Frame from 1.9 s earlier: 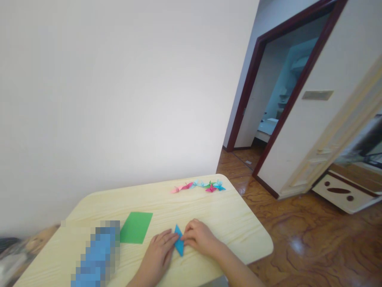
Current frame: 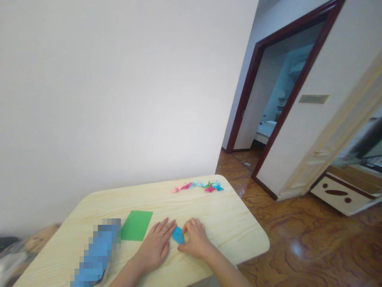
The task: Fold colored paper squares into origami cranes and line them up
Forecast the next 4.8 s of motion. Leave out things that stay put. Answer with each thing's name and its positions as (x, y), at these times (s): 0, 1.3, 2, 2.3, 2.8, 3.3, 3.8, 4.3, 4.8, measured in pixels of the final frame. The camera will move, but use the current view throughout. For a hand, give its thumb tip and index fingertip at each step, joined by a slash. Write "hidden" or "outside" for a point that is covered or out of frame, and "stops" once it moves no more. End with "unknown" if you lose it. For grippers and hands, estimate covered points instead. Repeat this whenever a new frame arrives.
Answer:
left hand: (165, 243)/(178, 226) (171, 234)/(174, 235) (170, 233)/(172, 234) (172, 232)/(171, 234) (169, 232)/(173, 231) (172, 246)/(178, 235) (169, 234)/(178, 236) (170, 241)/(174, 237) (171, 236)/(176, 236)
right hand: (181, 248)/(184, 233) (177, 235)/(177, 234) (178, 231)/(179, 232) (178, 231)/(182, 225) (180, 231)/(180, 224) (185, 237)/(182, 238) (178, 238)/(177, 236) (175, 235)/(175, 235) (176, 232)/(176, 233)

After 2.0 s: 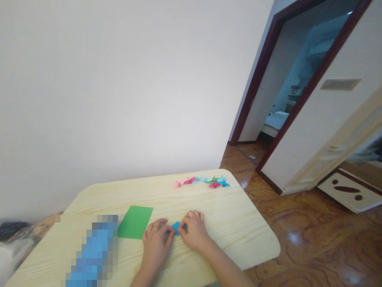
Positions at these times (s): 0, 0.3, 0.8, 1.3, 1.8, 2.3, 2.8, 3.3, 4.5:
left hand: (171, 231)/(174, 232) (173, 230)/(172, 232) (170, 230)/(175, 228) (173, 245)/(180, 234) (170, 233)/(179, 235) (171, 240)/(175, 235) (172, 235)/(177, 234) (172, 234)/(176, 230) (170, 241)/(175, 224)
right hand: (180, 228)/(181, 229) (179, 228)/(184, 222) (181, 228)/(182, 221) (187, 236)/(184, 237) (179, 237)/(178, 235) (176, 233)/(177, 233) (177, 230)/(178, 231) (178, 229)/(178, 230) (180, 226)/(176, 227)

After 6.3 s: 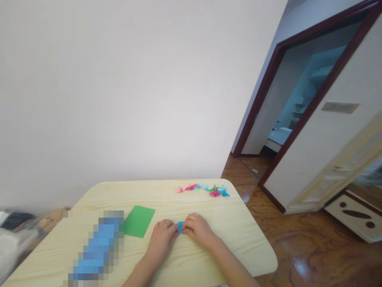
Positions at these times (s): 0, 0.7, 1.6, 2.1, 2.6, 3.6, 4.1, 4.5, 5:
left hand: (177, 232)/(180, 231) (177, 228)/(178, 231) (176, 228)/(181, 228) (179, 237)/(186, 230) (178, 233)/(181, 234) (176, 237)/(184, 229) (180, 243)/(185, 229) (182, 227)/(181, 229) (181, 226)/(180, 229)
right hand: (183, 231)/(183, 231) (184, 226)/(184, 227) (186, 232)/(186, 228) (187, 231)/(183, 229) (185, 230)/(184, 231) (184, 230)/(186, 222) (190, 230)/(188, 221) (194, 228)/(192, 228) (180, 227)/(183, 227)

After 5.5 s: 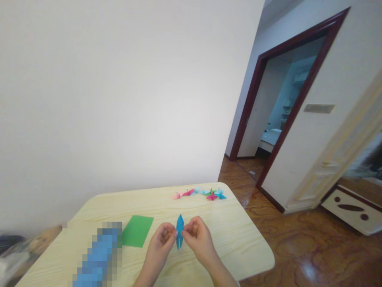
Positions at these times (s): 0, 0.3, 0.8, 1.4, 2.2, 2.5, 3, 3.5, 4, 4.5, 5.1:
left hand: (179, 232)/(174, 232) (180, 234)/(176, 232) (178, 233)/(175, 231) (174, 231)/(175, 232) (177, 233)/(173, 230) (177, 232)/(172, 225) (175, 234)/(176, 224) (174, 236)/(175, 235) stops
right hand: (183, 232)/(187, 228) (183, 232)/(186, 229) (180, 231)/(182, 228) (182, 232)/(177, 236) (178, 230)/(178, 231) (180, 230)/(179, 231) (179, 235)/(177, 225) (178, 234)/(177, 234) (179, 233)/(177, 232) (177, 240)/(179, 233) (180, 236)/(179, 232)

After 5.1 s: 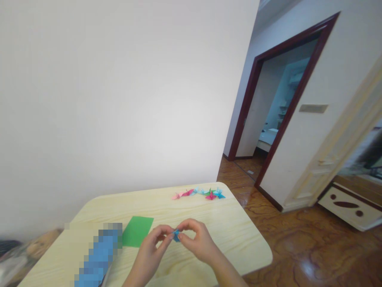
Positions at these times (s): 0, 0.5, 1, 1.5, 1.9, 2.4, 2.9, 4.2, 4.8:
blue folded origami paper: (177, 235) (178, 240) (173, 234) (175, 228) (173, 227) (172, 224) (172, 223) (172, 231) (173, 230)
left hand: (174, 234)/(174, 236) (177, 239)/(176, 238) (169, 232)/(168, 226) (173, 237)/(172, 232) (174, 232)/(173, 234) (171, 233)/(168, 223) (170, 229)/(168, 227) (172, 236)/(166, 238) (173, 234)/(177, 231)
right hand: (180, 235)/(179, 231) (179, 234)/(181, 231) (178, 232)/(178, 225) (178, 227)/(177, 225) (178, 225)/(181, 221) (176, 227)/(179, 223) (176, 228)/(176, 225) (171, 233)/(180, 223) (173, 229)/(174, 218)

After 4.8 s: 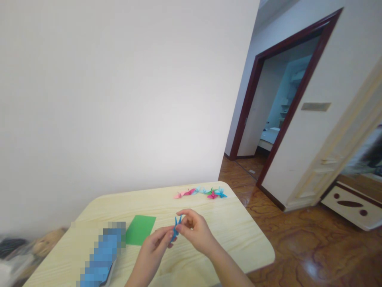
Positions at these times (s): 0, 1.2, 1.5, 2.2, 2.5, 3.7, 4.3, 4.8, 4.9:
blue folded origami paper: (176, 229) (173, 228) (172, 230) (172, 235) (171, 240) stops
left hand: (175, 232)/(179, 230) (172, 228)/(175, 227) (174, 230)/(173, 228) (174, 232)/(175, 230) (174, 230)/(173, 234) (175, 233)/(175, 240) (171, 231)/(171, 237) stops
right hand: (176, 228)/(177, 216) (179, 234)/(175, 241) (181, 235)/(176, 237) (176, 233)/(177, 237) (179, 227)/(177, 227) (180, 231)/(174, 233) (174, 232)/(174, 235) (178, 232)/(177, 235) (178, 233)/(176, 236)

